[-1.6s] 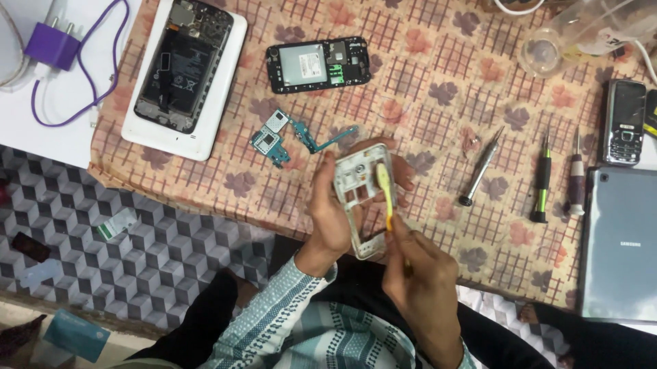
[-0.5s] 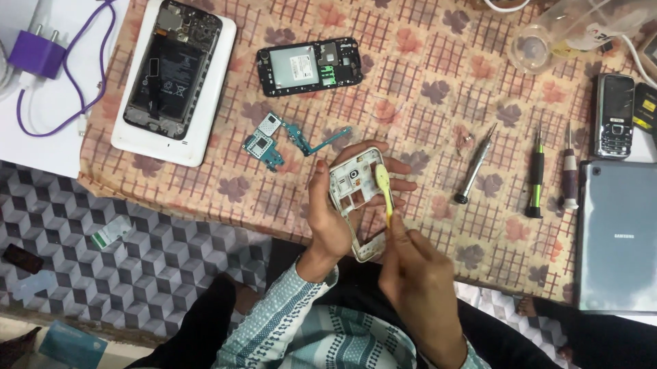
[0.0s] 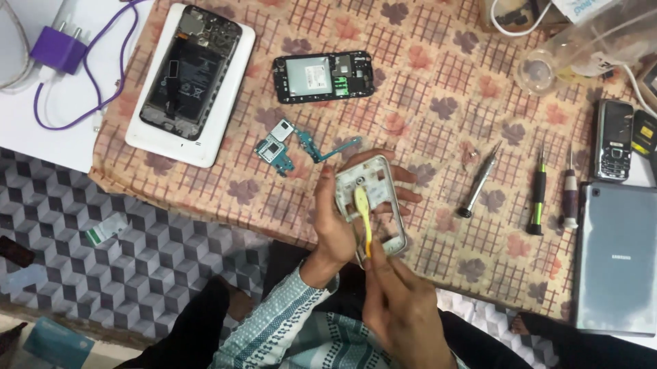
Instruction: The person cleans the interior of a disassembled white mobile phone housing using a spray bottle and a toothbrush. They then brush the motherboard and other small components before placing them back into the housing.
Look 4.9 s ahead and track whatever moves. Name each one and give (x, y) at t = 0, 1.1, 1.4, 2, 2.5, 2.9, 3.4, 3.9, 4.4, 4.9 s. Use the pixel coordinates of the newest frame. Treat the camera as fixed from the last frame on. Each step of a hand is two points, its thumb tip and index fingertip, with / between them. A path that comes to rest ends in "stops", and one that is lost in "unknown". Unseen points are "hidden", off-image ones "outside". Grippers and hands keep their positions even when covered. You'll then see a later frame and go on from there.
yellow and orange toothbrush: (368, 234) (429, 193) (428, 188) (370, 191) (465, 176) (384, 209) (350, 203) (443, 135) (394, 233) (350, 222)
right hand: (375, 272)/(378, 236) (388, 196)/(436, 188) (392, 189)/(440, 187) (368, 202)/(392, 183) (422, 174)/(450, 161) (386, 207)/(386, 190) (378, 211)/(391, 190) (438, 156)/(447, 143) (376, 205)/(394, 190) (381, 211)/(391, 197)

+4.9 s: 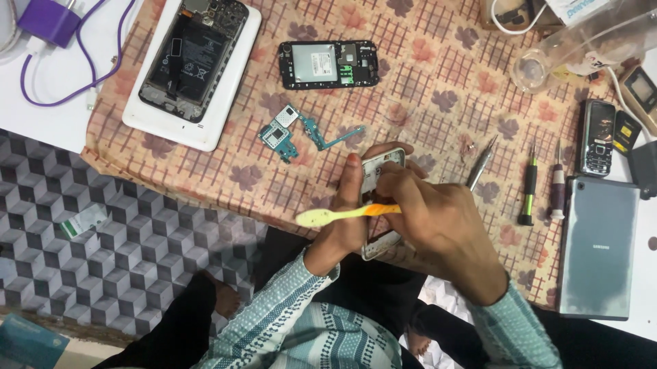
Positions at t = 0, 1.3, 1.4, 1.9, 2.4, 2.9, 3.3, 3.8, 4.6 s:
white phone housing frame: (382, 204) (381, 204) (382, 204) (382, 209) (379, 206) (378, 201) (376, 202) (372, 198) (363, 201)
yellow and orange toothbrush: (356, 212) (377, 202) (368, 205) (455, 153) (610, 134) (384, 210) (390, 205) (357, 238) (362, 282)
left hand: (346, 155)/(409, 151) (342, 152)/(404, 150) (343, 153)/(404, 150) (346, 156)/(404, 154) (338, 151)/(404, 152) (332, 147)/(400, 146) (336, 155)/(400, 151) (326, 152)/(392, 144) (323, 144)/(387, 145)
right hand: (387, 202)/(399, 187) (394, 184)/(388, 171) (387, 181)/(393, 170) (477, 141)/(476, 137) (553, 133)/(541, 138) (404, 245)/(398, 213) (401, 259)/(396, 219) (363, 302)/(369, 253) (378, 328)/(368, 278)

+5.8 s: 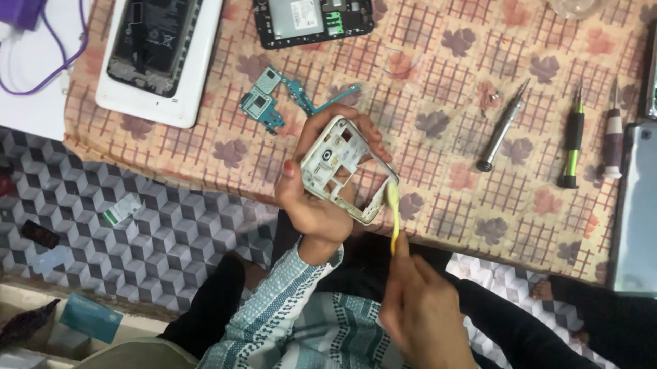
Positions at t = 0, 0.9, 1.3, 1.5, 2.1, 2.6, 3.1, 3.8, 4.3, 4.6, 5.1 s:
white phone housing frame: (349, 170) (358, 169) (359, 170) (365, 175) (369, 185) (363, 185) (365, 191) (365, 187) (392, 175) (407, 166) (378, 187)
yellow and orange toothbrush: (395, 228) (375, 255) (411, 234) (411, 215) (396, 176) (400, 192) (344, 191) (401, 175) (525, 214) (481, 179) (380, 193)
left hand: (286, 161)/(355, 122) (300, 149)/(370, 125) (300, 131)/(362, 104) (309, 126)/(373, 98) (319, 128)/(392, 116) (311, 126)/(388, 117) (317, 126)/(398, 122) (308, 124)/(384, 111) (336, 132)/(352, 106) (386, 135)/(382, 127) (285, 133)/(383, 122)
right hand: (393, 292)/(396, 248) (384, 286)/(381, 245) (421, 266)/(421, 240) (423, 251)/(423, 224) (395, 236)/(392, 218) (393, 249)/(389, 233) (361, 245)/(357, 218) (408, 232)/(403, 196) (497, 249)/(504, 223) (467, 222)/(476, 193) (406, 232)/(387, 199)

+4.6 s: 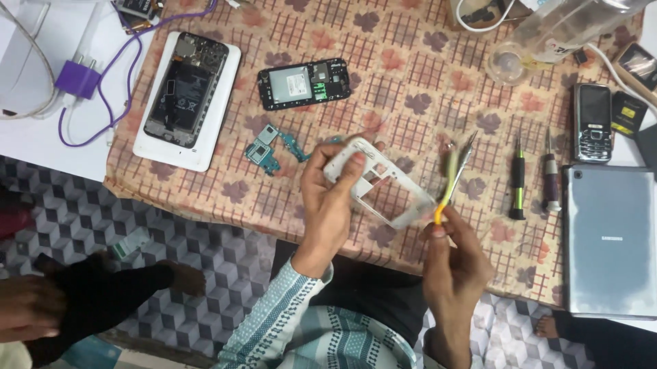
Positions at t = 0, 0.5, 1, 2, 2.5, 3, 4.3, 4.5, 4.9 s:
white phone housing frame: (379, 183) (355, 201) (336, 199) (335, 199) (337, 200) (341, 200) (350, 202) (351, 199) (330, 210)
yellow and orange toothbrush: (446, 195) (357, 207) (342, 226) (365, 186) (371, 196) (369, 212) (388, 225) (341, 235) (349, 261)
left hand: (355, 157)/(355, 152) (278, 158)/(357, 149) (258, 156)/(337, 161) (269, 156)/(362, 152) (267, 157)/(358, 157) (268, 155)/(348, 159) (281, 155)/(361, 161) (284, 151)/(350, 164) (278, 151)/(315, 168)
right hand: (436, 232)/(444, 207) (381, 239)/(363, 211) (371, 259)/(353, 224) (372, 238)/(353, 198) (377, 249)/(364, 212) (378, 257)/(362, 217) (401, 260)/(394, 225) (367, 272)/(357, 234) (373, 291)/(360, 265)

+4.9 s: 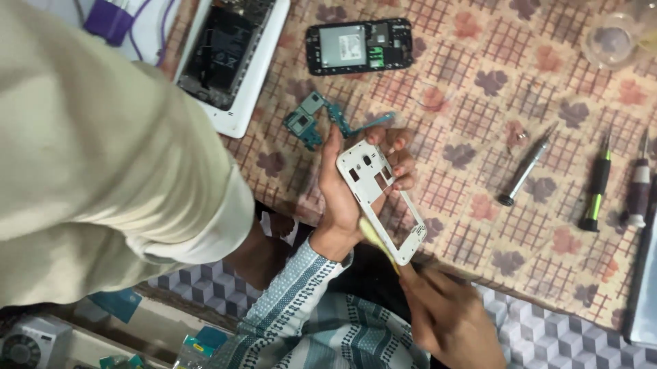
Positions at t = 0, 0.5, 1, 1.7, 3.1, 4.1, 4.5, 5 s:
white phone housing frame: (381, 202) (379, 211) (381, 208) (379, 198) (384, 187) (393, 194) (397, 191) (419, 221)
yellow and orange toothbrush: (390, 256) (380, 204) (399, 213) (384, 241) (425, 291) (424, 245) (415, 257) (456, 245)
left hand: (329, 125)/(370, 151) (351, 137)/(379, 159) (341, 132)/(404, 149) (338, 129)/(372, 139) (369, 181)/(370, 163) (376, 192)/(386, 173) (378, 188)/(386, 176) (411, 226)/(398, 165)
right hand: (412, 292)/(403, 263) (401, 252)/(390, 215) (413, 258)/(406, 224) (404, 284)/(394, 249) (420, 303)/(419, 284) (429, 280)/(435, 246) (420, 285)/(428, 256) (440, 281)/(453, 247)

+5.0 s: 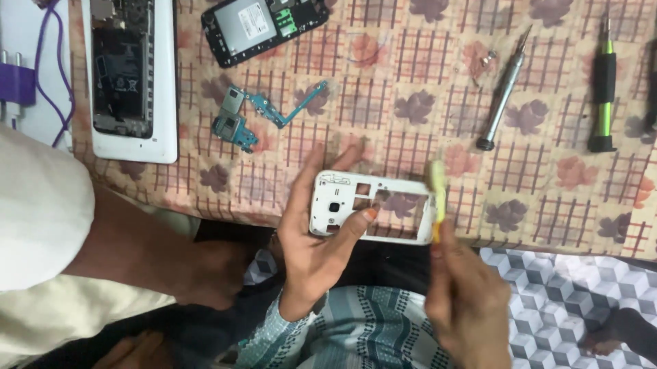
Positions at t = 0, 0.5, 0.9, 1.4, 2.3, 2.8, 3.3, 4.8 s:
white phone housing frame: (372, 208) (374, 205) (368, 206) (365, 194) (430, 125) (340, 147) (370, 147) (376, 127)
yellow and orange toothbrush: (438, 210) (383, 230) (426, 206) (446, 188) (558, 78) (395, 194) (426, 181) (477, 174)
black phone chassis with silver plate: (264, 25) (264, 25) (264, 25) (264, 25) (264, 25) (264, 25) (264, 25) (401, 117)
left hand: (366, 215)/(328, 154) (359, 220)/(323, 204) (358, 220)/(320, 208) (359, 207)/(321, 200) (353, 128)/(372, 122) (269, 122)/(321, 80) (257, 103)/(240, 45) (305, 129)/(273, 74)
right hand: (433, 254)/(432, 216) (417, 266)/(407, 226) (419, 259)/(411, 233) (449, 236)/(457, 201) (513, 131)/(524, 94) (391, 199)/(398, 181) (422, 178)/(427, 183) (432, 168)/(438, 157)

